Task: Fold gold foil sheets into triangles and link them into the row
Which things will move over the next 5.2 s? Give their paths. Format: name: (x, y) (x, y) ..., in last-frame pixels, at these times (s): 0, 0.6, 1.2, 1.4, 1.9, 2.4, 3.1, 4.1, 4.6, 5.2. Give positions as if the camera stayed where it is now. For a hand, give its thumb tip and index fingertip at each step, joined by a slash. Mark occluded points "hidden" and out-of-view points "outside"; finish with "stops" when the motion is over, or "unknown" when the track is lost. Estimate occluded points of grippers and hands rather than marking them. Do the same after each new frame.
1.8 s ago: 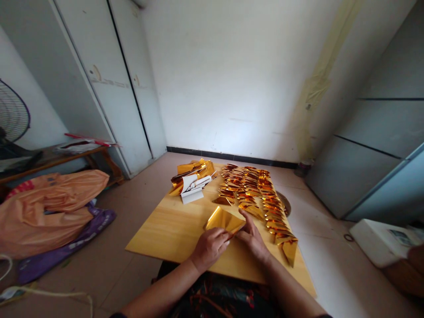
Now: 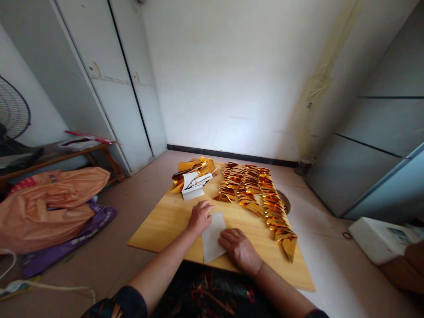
gold foil sheet with white backing: (213, 236) (213, 222) (209, 224) (209, 224) (209, 223) (209, 222) (212, 222) stops
left hand: (208, 216)/(216, 208) (199, 229)/(204, 234) (197, 229)/(204, 232) (195, 229)/(203, 227) (201, 229)/(206, 224) (204, 226)/(208, 223) (208, 224)/(205, 228) (207, 231)/(207, 225) (205, 233)/(207, 222) (199, 234)/(206, 222)
right hand: (222, 247)/(218, 243) (223, 222)/(223, 221) (220, 219)/(220, 207) (219, 220)/(219, 209) (221, 216)/(219, 211) (221, 215)/(219, 211) (221, 217)/(220, 217) (213, 230)/(220, 216) (224, 230)/(224, 216) (236, 227)/(229, 213)

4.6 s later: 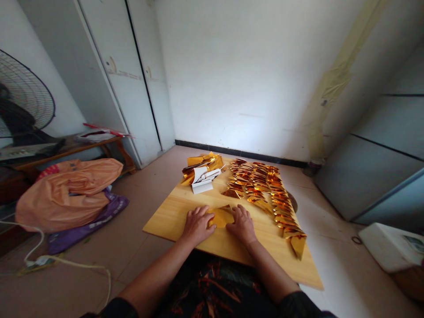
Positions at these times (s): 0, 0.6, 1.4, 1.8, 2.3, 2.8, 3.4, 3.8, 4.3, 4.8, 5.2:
gold foil sheet with white backing: (221, 216) (221, 219) (222, 216) (219, 216) (222, 217) (223, 216) (233, 219) (235, 219) (236, 219) (234, 214) (236, 214)
left hand: (213, 225)/(215, 216) (207, 226)/(214, 216) (210, 222)/(217, 214) (210, 223)/(217, 214) (209, 225)/(217, 213) (217, 228)/(218, 213) (227, 228)/(229, 219) (231, 233)/(231, 222) (229, 224)/(233, 224) (225, 214)/(229, 212) (228, 213)/(230, 203)
right hand: (231, 225)/(232, 211) (243, 223)/(237, 209) (226, 223)/(229, 210) (217, 224)/(225, 207) (235, 227)/(230, 214) (229, 224)/(227, 224) (238, 228)/(236, 228) (238, 227)/(237, 230) (241, 228)/(240, 230) (244, 215)/(241, 215) (246, 215)/(244, 212)

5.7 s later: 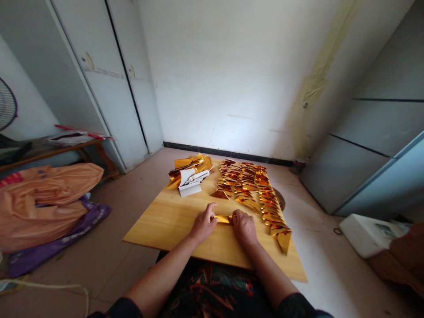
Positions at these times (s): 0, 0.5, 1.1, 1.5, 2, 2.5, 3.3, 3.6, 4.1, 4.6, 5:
left hand: (215, 218)/(218, 206) (216, 215)/(218, 206) (217, 216)/(220, 211) (222, 217)/(221, 221) (223, 229)/(226, 224) (222, 229)/(226, 223) (218, 230)/(225, 224) (218, 230)/(226, 224) (216, 222)/(222, 213) (216, 219)/(221, 217) (218, 223)/(220, 224)
right hand: (234, 215)/(234, 218) (237, 217)/(236, 219) (237, 215)/(236, 218) (234, 216)/(232, 218) (232, 217)/(232, 218) (229, 220)/(230, 219) (240, 221)/(233, 219) (234, 221)/(232, 216) (239, 224)/(232, 217) (238, 224)/(231, 216) (234, 223)/(230, 224)

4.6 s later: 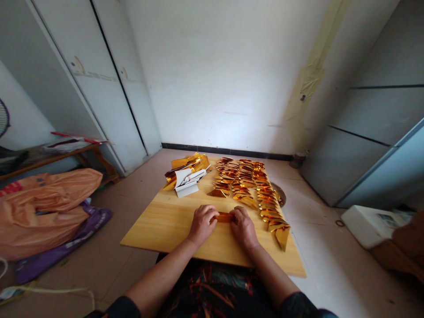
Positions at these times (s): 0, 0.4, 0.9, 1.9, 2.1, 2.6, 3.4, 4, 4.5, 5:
left hand: (214, 218)/(219, 216) (216, 222)/(217, 223) (214, 222)/(218, 224) (214, 216)/(218, 215) (213, 216)/(218, 214) (214, 216)/(217, 216) (216, 218)/(217, 222) (213, 226)/(215, 228) stops
right hand: (236, 222)/(229, 215) (232, 221)/(228, 222) (231, 221)/(228, 221) (231, 215)/(229, 217) (231, 215)/(230, 216) (231, 214)/(232, 215) (230, 213)/(230, 216) (222, 217)/(228, 214) (231, 217)/(231, 215) (236, 216)/(231, 214)

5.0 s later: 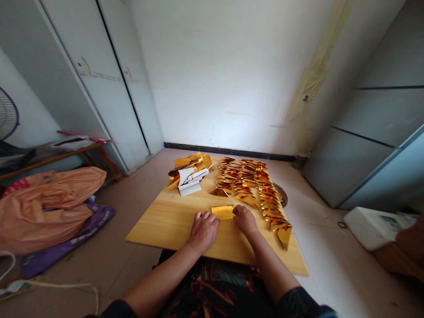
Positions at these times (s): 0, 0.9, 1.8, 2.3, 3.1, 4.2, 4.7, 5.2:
gold foil sheet with white backing: (223, 212) (224, 214) (221, 217) (222, 223) (222, 224) (218, 225) (223, 228) (222, 224)
left hand: (216, 225)/(219, 225) (216, 222)/(221, 215) (206, 219)/(217, 210) (207, 232)/(219, 227) (213, 240)/(220, 231) (213, 237)/(217, 234) (215, 236)/(223, 227) (219, 234)/(222, 227)
right hand: (239, 215)/(234, 213) (235, 218)/(232, 217) (234, 223)/(229, 224) (240, 232)/(229, 224) (232, 219)/(226, 212) (223, 228)/(221, 226) (234, 238)/(230, 237) (228, 233)/(227, 231)

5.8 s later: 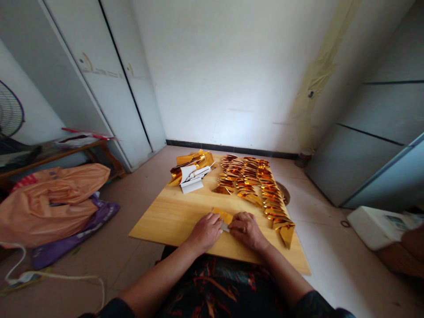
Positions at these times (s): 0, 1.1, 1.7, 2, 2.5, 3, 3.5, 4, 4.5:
left hand: (220, 229)/(224, 224) (222, 224)/(223, 225) (222, 226)/(223, 225) (222, 226)/(223, 224) (216, 219)/(222, 217) (215, 230)/(222, 228) (215, 232)/(223, 228) (221, 226)/(222, 231) (221, 224)/(221, 230)

